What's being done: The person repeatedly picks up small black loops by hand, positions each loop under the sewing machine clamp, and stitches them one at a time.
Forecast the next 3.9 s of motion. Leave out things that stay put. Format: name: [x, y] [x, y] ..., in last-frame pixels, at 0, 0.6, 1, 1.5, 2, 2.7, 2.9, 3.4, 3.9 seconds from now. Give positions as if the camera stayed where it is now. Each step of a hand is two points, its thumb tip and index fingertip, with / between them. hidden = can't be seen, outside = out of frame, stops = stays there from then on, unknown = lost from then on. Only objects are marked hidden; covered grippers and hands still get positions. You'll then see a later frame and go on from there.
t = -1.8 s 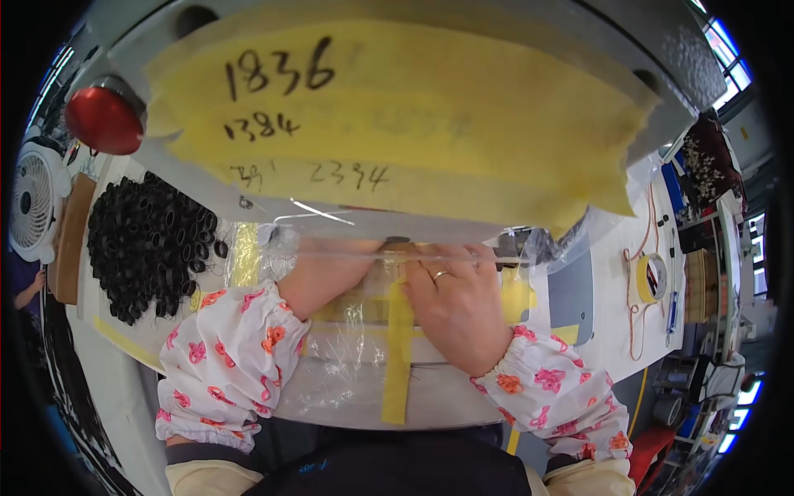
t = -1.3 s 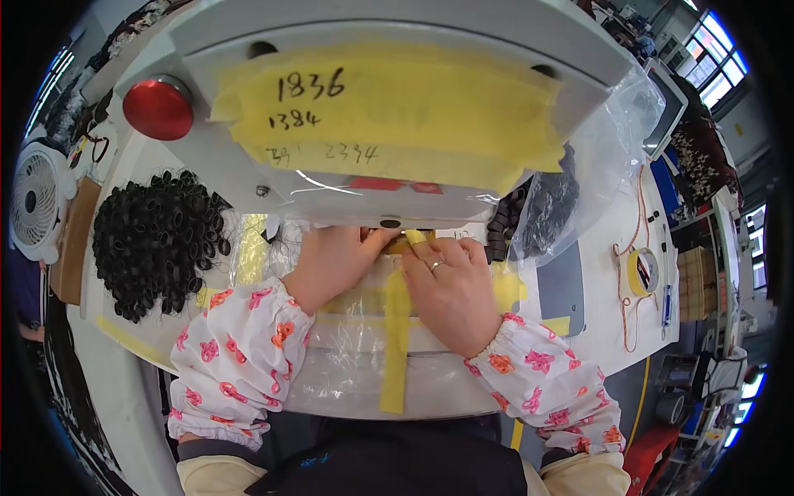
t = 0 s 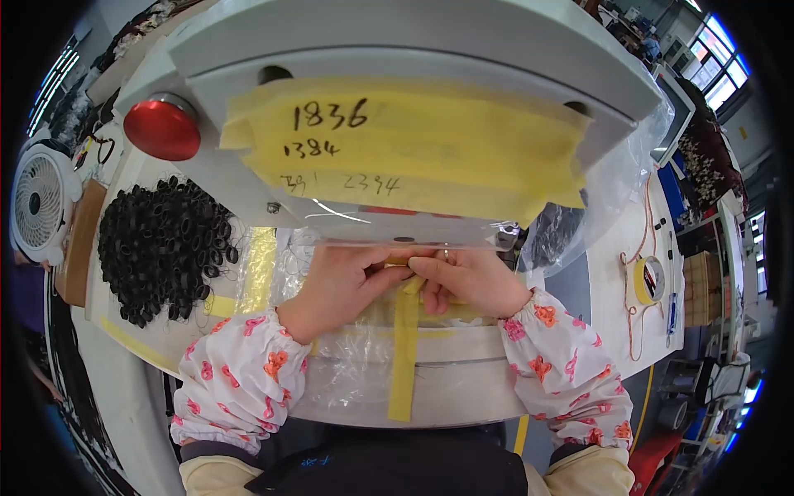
small black loop: hidden hidden hidden hidden hidden hidden [386, 261] [295, 253] [295, 253]
small black loop: hidden hidden hidden hidden hidden hidden [495, 263] [470, 262] hidden
left hand: [405, 272]/[412, 249] [392, 255]/[403, 237] [383, 254]/[391, 234] [387, 260]/[390, 236] [379, 247]/[384, 231] [400, 255]/[391, 252] [383, 276]/[360, 292] [376, 267]/[377, 250] [374, 263]/[388, 246]
right hand: [414, 264]/[406, 250] [431, 293]/[425, 267] [428, 293]/[424, 266] [429, 295]/[424, 267] [428, 296]/[421, 267] [446, 286]/[446, 266] [494, 272]/[502, 258] [480, 272]/[473, 259] [430, 263]/[420, 256]

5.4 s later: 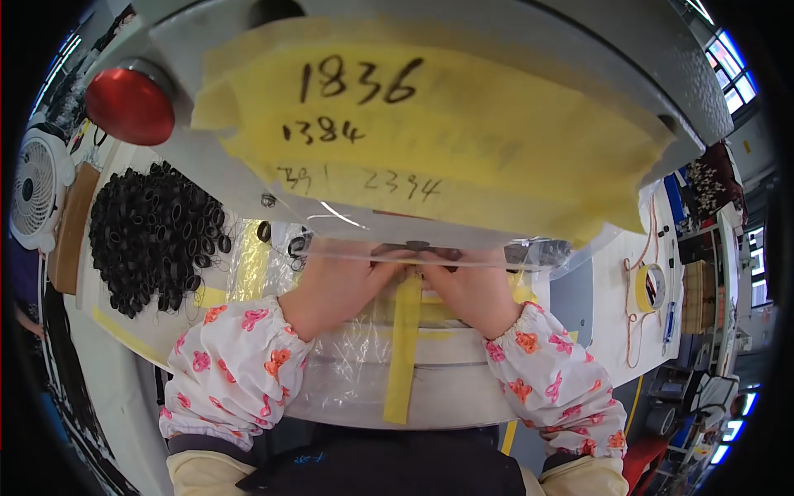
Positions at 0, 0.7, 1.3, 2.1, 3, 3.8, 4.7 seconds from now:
left hand: [400, 272]/[405, 251] [393, 251]/[404, 232] [387, 242]/[404, 222] [382, 238]/[386, 234] [425, 301]/[428, 294] [403, 269]/[415, 244] [389, 254]/[396, 242]
right hand: [425, 259]/[429, 247] [437, 291]/[428, 259] [431, 290]/[428, 263] [429, 293]/[426, 269] [426, 268]/[433, 254] [423, 260]/[425, 255] [428, 295]/[424, 265]

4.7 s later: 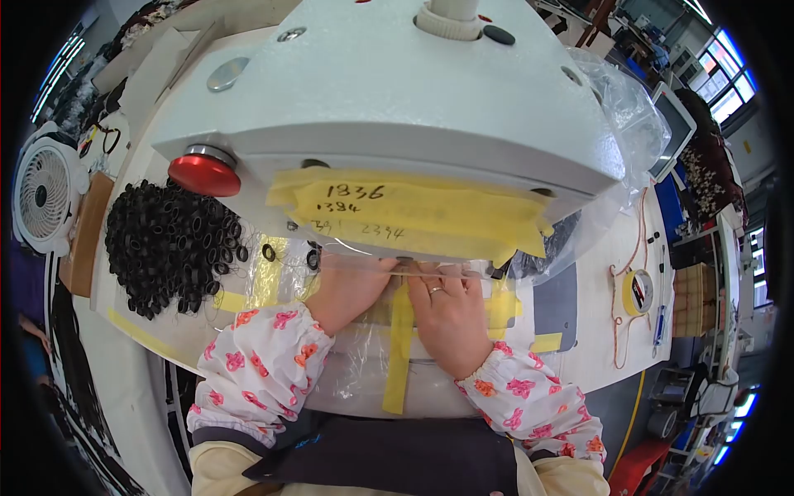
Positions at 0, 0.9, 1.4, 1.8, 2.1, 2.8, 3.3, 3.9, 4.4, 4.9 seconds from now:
small black loop: hidden hidden hidden hidden hidden [481, 278] [432, 270] [431, 273] [425, 272] [393, 279]
left hand: [388, 263]/[394, 253] [386, 251]/[389, 242] [382, 252]/[388, 243] [385, 253]/[386, 239] [403, 274]/[390, 277] [377, 278]/[378, 262] [388, 257]/[389, 245] [378, 271]/[393, 251] [408, 286]/[409, 268] [418, 292]/[407, 281]
right hand: [421, 299]/[417, 273] [418, 299]/[418, 274] [416, 301]/[414, 275] [419, 300]/[418, 277] [470, 290]/[474, 279] [487, 285]/[491, 277] [434, 279]/[426, 258] [433, 273]/[428, 259] [428, 275]/[425, 258] [420, 293]/[418, 281]

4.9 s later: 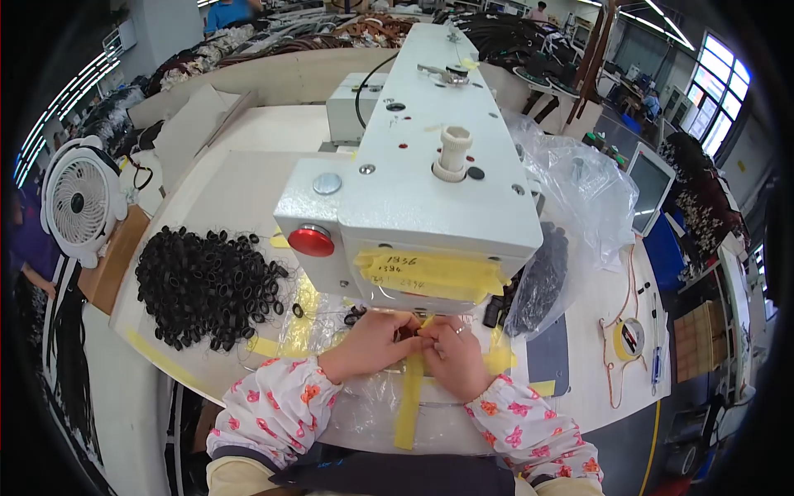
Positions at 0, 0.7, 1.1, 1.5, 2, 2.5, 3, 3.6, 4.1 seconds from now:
left hand: [427, 342]/[418, 335] [411, 349]/[413, 339] [418, 344]/[413, 340] [421, 342]/[417, 332] [408, 319]/[407, 306] [407, 322]/[410, 311] [401, 317]/[408, 306] [397, 318]/[407, 308] [402, 312]/[406, 304]
right hand: [429, 344]/[427, 334] [427, 357]/[418, 342] [427, 350]/[425, 341] [422, 340]/[424, 328] [428, 317]/[429, 305] [428, 347]/[428, 326] stops

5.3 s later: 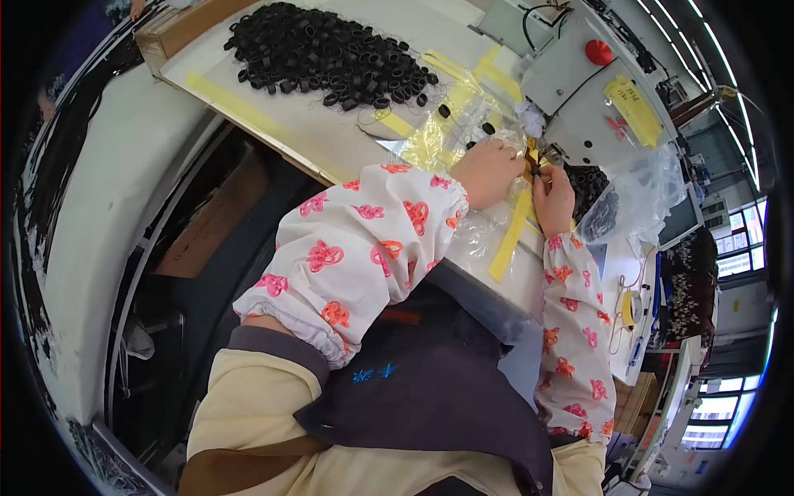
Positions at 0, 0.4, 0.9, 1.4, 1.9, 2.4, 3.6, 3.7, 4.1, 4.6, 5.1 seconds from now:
left hand: [507, 176]/[514, 174] [510, 183]/[517, 179] [515, 181]/[521, 181] [518, 157]/[525, 154] [509, 172]/[507, 167] [512, 173]/[515, 167] [523, 165]/[525, 162] [519, 166]/[522, 162] [519, 166]/[518, 163] [526, 162]/[525, 160] [530, 175]/[529, 172]
right hand: [537, 178]/[543, 172] [537, 182]/[546, 177] [536, 183]/[545, 178] [537, 184]/[544, 177] [541, 185]/[543, 174] [541, 184]/[544, 173] [531, 206]/[536, 184] [532, 206]/[537, 184] [534, 205]/[537, 185] [532, 204]/[536, 184] [547, 194]/[555, 184]

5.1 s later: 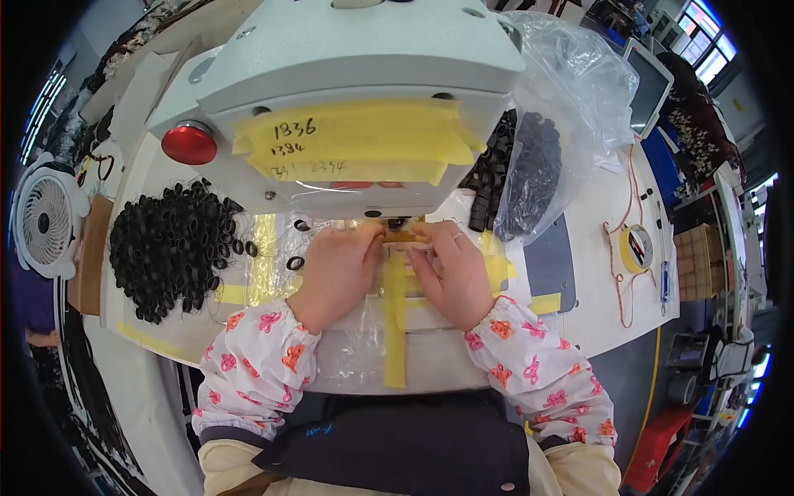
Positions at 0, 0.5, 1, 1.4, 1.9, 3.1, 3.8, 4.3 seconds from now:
small black loop: hidden [410, 281] hidden hidden hidden hidden hidden [348, 247]
left hand: [379, 241]/[379, 236] [391, 249]/[395, 238] [380, 248]/[387, 229] [381, 241]/[385, 228] [379, 242]/[380, 229] [371, 233]/[373, 221] [372, 229]/[369, 216] [339, 259]/[325, 271]
right hand: [410, 255]/[417, 231] [399, 290]/[407, 278] [393, 245]/[391, 235] [408, 234]/[405, 215] [413, 267]/[406, 243] [409, 271]/[403, 248] [408, 269]/[403, 242] [482, 236]/[484, 230]

